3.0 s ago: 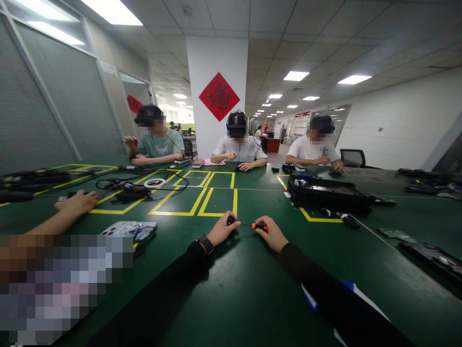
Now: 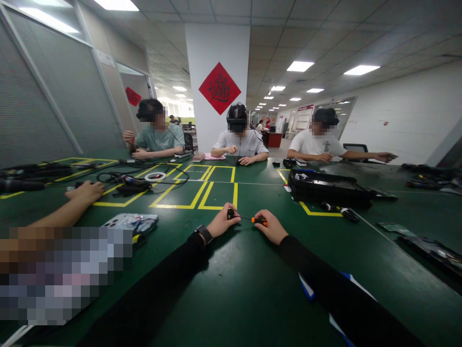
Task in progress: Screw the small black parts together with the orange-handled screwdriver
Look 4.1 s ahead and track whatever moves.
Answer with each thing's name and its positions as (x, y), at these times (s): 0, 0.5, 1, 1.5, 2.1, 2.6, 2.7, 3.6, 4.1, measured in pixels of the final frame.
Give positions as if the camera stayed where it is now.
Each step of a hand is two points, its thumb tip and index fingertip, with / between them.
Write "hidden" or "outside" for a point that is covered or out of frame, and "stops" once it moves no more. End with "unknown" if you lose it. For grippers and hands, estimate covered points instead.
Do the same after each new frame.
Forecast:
left hand: (240, 219)/(237, 212) (240, 219)/(237, 213) (240, 219)/(237, 212) (240, 222)/(238, 213) (236, 228)/(235, 215) (236, 228)/(235, 215) (236, 228)/(235, 215) (240, 219)/(236, 214) (238, 212)/(238, 212)

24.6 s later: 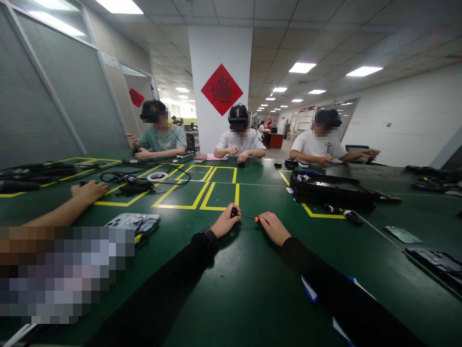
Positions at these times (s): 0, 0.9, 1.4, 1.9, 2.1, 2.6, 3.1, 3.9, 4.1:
orange-handled screwdriver: (257, 219) (257, 220) (257, 221) (260, 221) (261, 221) (257, 225) (259, 230) (264, 238) (262, 241)
small black plastic part assembly: (234, 212) (234, 212) (234, 213) (234, 213) (233, 213) (232, 211) (248, 222) (294, 215) (298, 216)
left hand: (241, 216)/(241, 212) (241, 217)/(241, 212) (241, 220)/(241, 213) (243, 220)/(240, 213) (243, 218)/(239, 214) (243, 214)/(239, 211) (247, 209)/(243, 203) (258, 226)/(259, 224) (258, 223)/(257, 221)
right hand: (262, 219)/(258, 221) (260, 221)/(256, 222) (259, 224)/(258, 221) (262, 225)/(260, 221) (262, 225)/(260, 221) (256, 227)/(261, 224) (249, 229)/(252, 220) (300, 218)/(299, 212) (298, 219)/(299, 205)

